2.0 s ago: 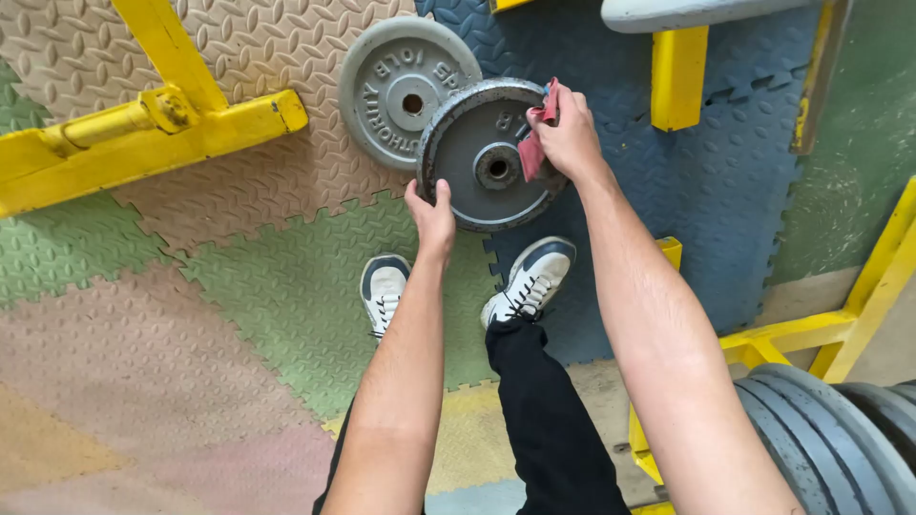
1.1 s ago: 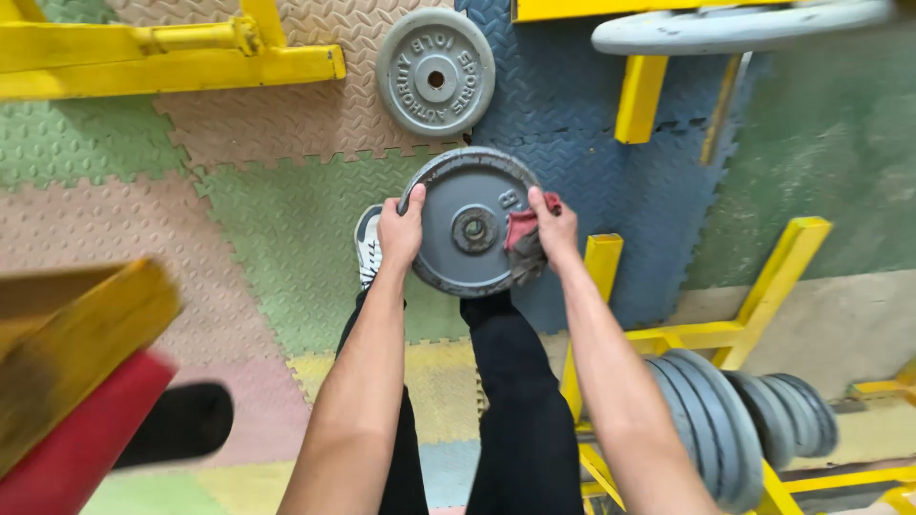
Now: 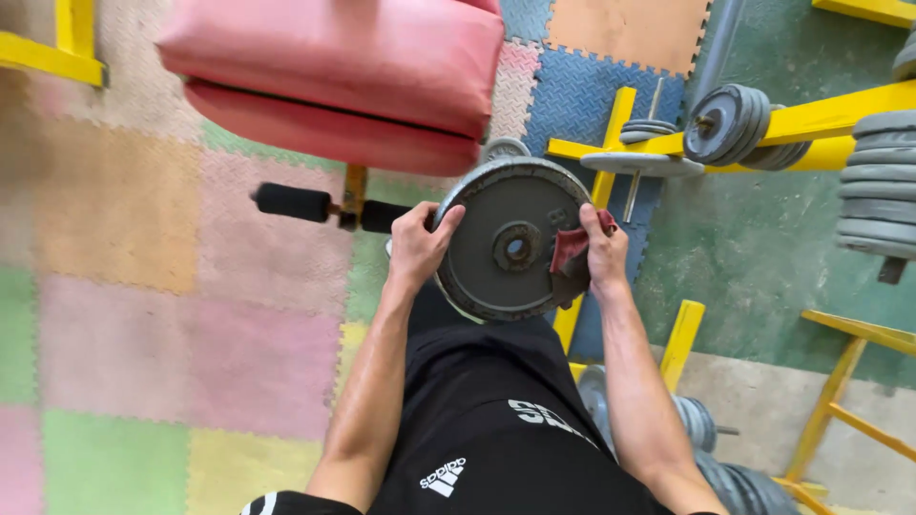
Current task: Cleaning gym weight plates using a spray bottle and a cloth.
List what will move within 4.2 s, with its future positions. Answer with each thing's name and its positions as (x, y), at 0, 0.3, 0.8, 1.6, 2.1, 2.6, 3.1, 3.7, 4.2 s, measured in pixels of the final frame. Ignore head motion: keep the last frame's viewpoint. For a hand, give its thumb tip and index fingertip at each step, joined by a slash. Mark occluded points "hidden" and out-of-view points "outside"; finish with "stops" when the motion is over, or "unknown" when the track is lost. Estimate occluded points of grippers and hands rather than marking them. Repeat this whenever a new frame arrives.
dark gray 20 lb weight plate: (515, 240) (447, 200) (404, 73) stops
red and gray cloth: (571, 257) (512, 217) (479, 97) (497, 54) (390, 33) (379, 82) outside (386, 7) (418, 30)
green spray bottle: hidden hidden outside outside outside outside outside outside (349, 148)
left hand: (460, 209)/(443, 211) (379, 167)/(368, 173) (326, 24)/(320, 49) (343, 51)/(318, 50) (375, 102)/(318, 64) (350, 45)/(319, 16) outside outside (336, 87)/(325, 51)
right hand: (587, 209)/(584, 224) (524, 161)/(522, 173) (470, 24)/(482, 58) (448, 17)/outside (364, 75)/(361, 11) (375, 108)/(363, 94) outside (398, 34)/outside (427, 49)/(418, 5)

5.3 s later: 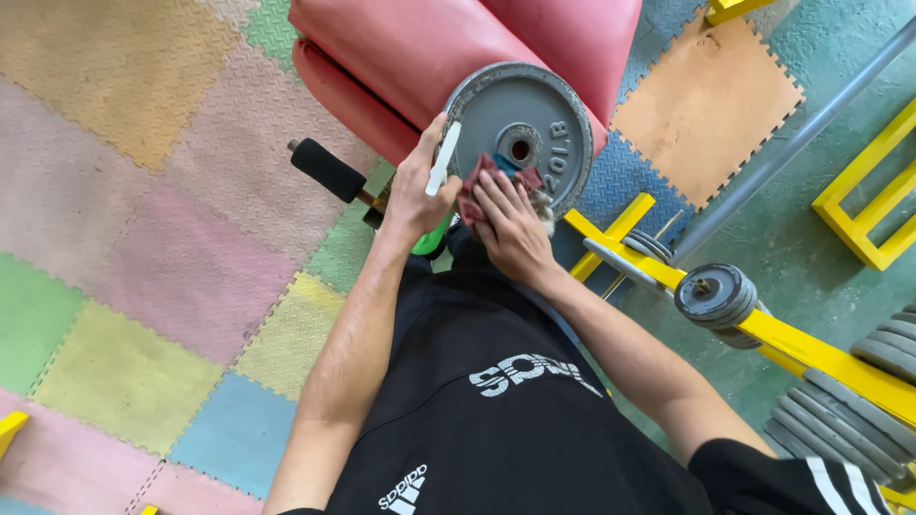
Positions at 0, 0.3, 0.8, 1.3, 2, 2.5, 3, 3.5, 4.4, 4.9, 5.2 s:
dark gray 20 lb weight plate: (518, 145) (518, 145) (518, 145) (518, 145) (518, 145) (518, 145) (518, 145) (518, 145) (539, 150) (501, 97) (481, 106)
red and gray cloth: (504, 195) (491, 125) (554, 150) (561, 153) (459, 119) (480, 99) (474, 195) (481, 191) (553, 109) (448, 13) (410, 39)
green spray bottle: (435, 200) (433, 206) (447, 212) (463, 212) (444, 223) (428, 239) (418, 230) (415, 240) (450, 203) (446, 198) (439, 209)
left hand: (449, 175)/(439, 107) (445, 175)/(434, 112) (464, 186)/(458, 129) (478, 198)/(476, 138) (459, 195)/(447, 133) (436, 218)/(428, 162) (432, 209)/(423, 151) (425, 228)/(431, 174) (458, 194)/(440, 101) (454, 170)/(418, 108) (442, 181)/(413, 134)
right hand: (478, 225)/(477, 187) (458, 130)/(471, 93) (548, 156)/(550, 123) (547, 172)/(558, 137) (445, 146)/(424, 117) (457, 112)/(451, 89) (475, 228)/(451, 197) (486, 211)/(473, 178) (568, 151)/(547, 107) (471, 59)/outside (443, 78)/(406, 33)

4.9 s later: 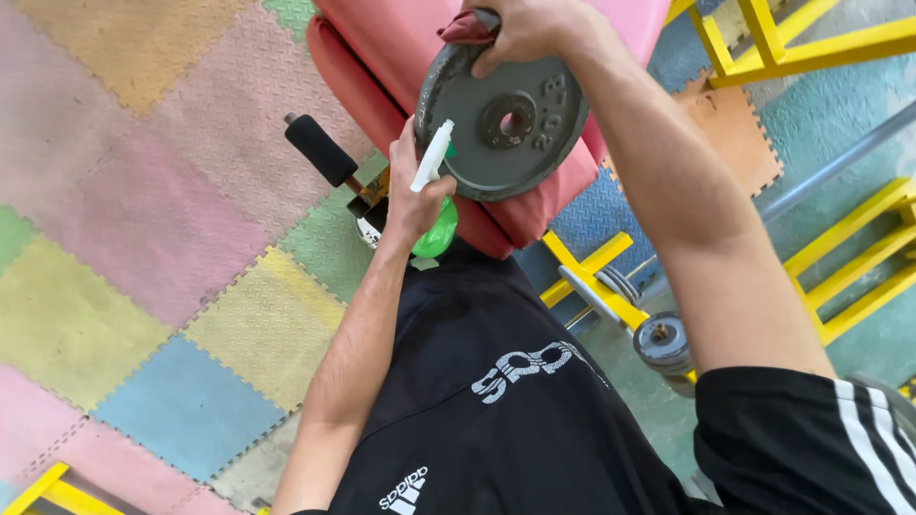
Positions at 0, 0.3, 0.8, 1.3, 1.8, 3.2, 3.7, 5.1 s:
dark gray 20 lb weight plate: (504, 117) (484, 122) (495, 136) (508, 146) stops
red and gray cloth: (468, 27) (427, 45) (445, 61) (478, 78) (589, 140) (479, 146) (552, 118) (484, 70)
green spray bottle: (434, 203) (424, 212) (416, 215) (435, 194) (449, 210) (410, 221) (433, 220) (407, 234)
left hand: (446, 179)/(422, 112) (432, 186)/(412, 136) (434, 184)/(427, 140) (451, 176)/(447, 125) (483, 183)/(488, 155) (433, 198)/(432, 141) (450, 204)/(460, 158) (427, 206)/(424, 165)
right hand: (482, 76)/(468, 14) (452, 87)/(423, 37) (461, 102)/(440, 53) (501, 94)/(471, 65) (596, 128)/(595, 109) (441, 165)/(452, 124) (525, 112)/(535, 80) (469, 84)/(474, 50)

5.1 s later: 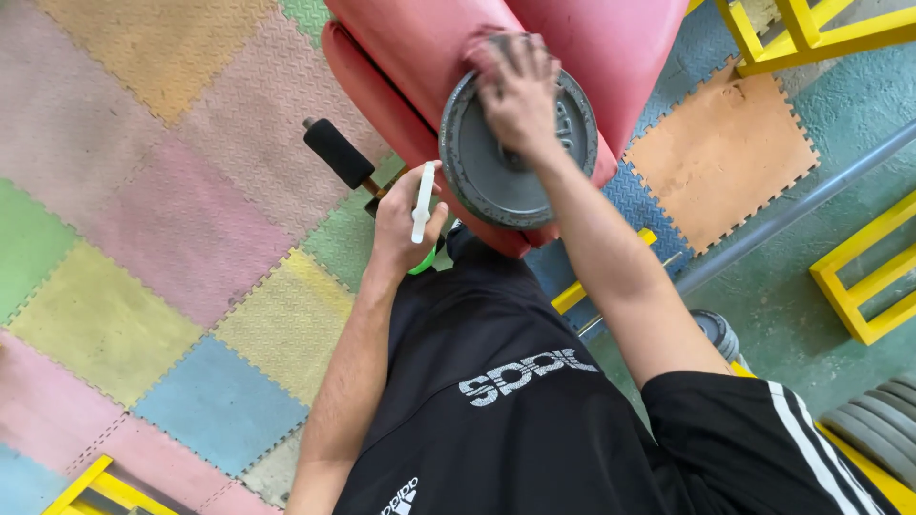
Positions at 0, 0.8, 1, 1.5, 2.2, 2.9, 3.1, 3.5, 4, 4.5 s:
red and gray cloth: (498, 64) (469, 121) (470, 92) (533, 168) (599, 22) (497, 4) (496, 20) stops
green spray bottle: (422, 232) (416, 231) (416, 222) (489, 148) (569, 22) stops
left hand: (442, 204)/(438, 162) (438, 208)/(441, 168) (445, 198)/(447, 155) (540, 114)/(529, 50) (505, 125)/(483, 80) (502, 127)/(483, 87) (491, 133)/(466, 93) (472, 137)/(420, 134) (464, 131)/(436, 146) (446, 100)/(418, 104)
right hand: (484, 79)/(488, 44) (448, 152)/(448, 115) (449, 118)/(452, 82) (521, 157)/(527, 114) (541, 19)/outside (521, 24)/outside (551, 30)/(555, 2) (569, 94)/(577, 89) (577, 117)/(591, 120) (570, 174)/(583, 195)

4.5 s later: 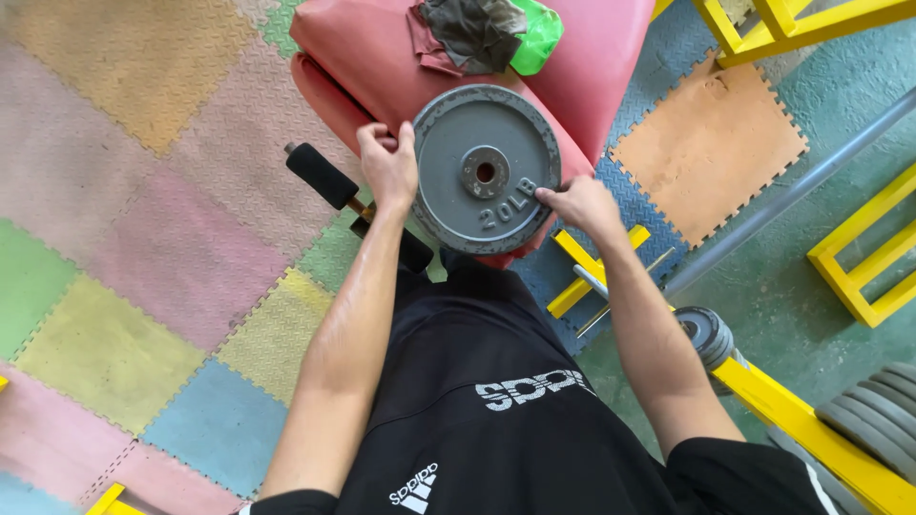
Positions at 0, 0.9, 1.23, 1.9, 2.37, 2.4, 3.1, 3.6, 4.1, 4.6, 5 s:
dark gray 20 lb weight plate: (484, 170) (476, 176) (486, 233) (526, 385) (550, 415) (552, 414) (567, 363) (567, 342) (567, 328) (570, 326) (575, 317)
left hand: (410, 126)/(384, 130) (398, 176)/(424, 177) (436, 207)/(437, 205) (528, 362)/(516, 353) (562, 401)/(545, 388) (563, 400)/(545, 387) (568, 347)/(560, 336) (569, 329)/(562, 317) (571, 321)/(561, 305) (575, 326)/(564, 303) (576, 290)/(569, 284)
right hand: (538, 188)/(554, 206) (504, 123)/(534, 137) (537, 226)/(550, 236) (571, 439)/(560, 446) (594, 467)/(586, 468) (596, 465)/(587, 466) (613, 401)/(601, 388) (609, 373)/(601, 362) (605, 355)/(597, 352) (600, 349)/(595, 344) (610, 344)/(605, 336)

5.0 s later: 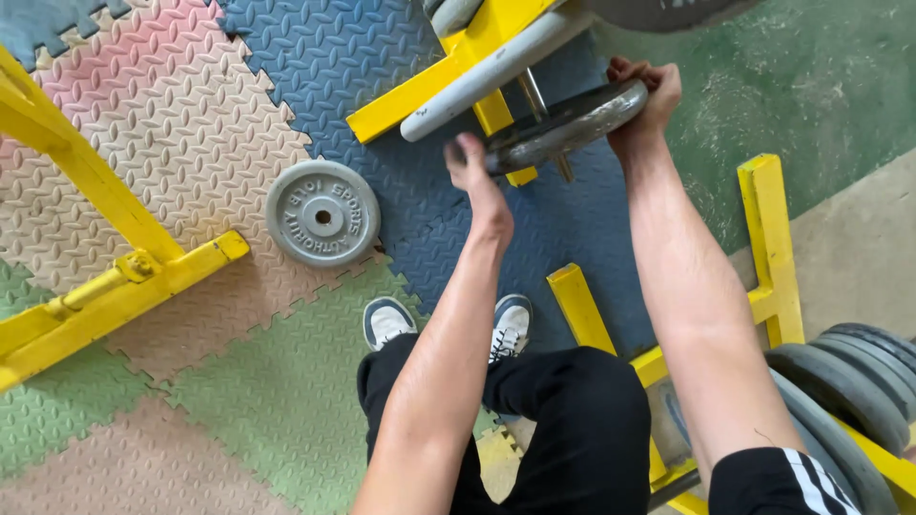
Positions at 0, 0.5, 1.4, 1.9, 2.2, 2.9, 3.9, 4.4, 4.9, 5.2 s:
dark gray 20 lb weight plate: (561, 129) (540, 110) (551, 89) stops
light gray 10 lb weight plate: (322, 215) (322, 215) (322, 215) (322, 215) (322, 215) (329, 217) (259, 367) hidden hidden hidden
left hand: (464, 138)/(458, 139) (396, 157)/(448, 115) (347, 172)/(406, 146) (267, 267)/(289, 253) (290, 238)/(283, 235) (296, 228)/(282, 236) (185, 465)/(135, 432) unknown
right hand: (659, 68)/(632, 78) outside (640, 58)/(642, 48) (385, 145)/(399, 131) (354, 181)/(374, 165) (348, 188)/(365, 182) (295, 216)/(330, 224) unknown

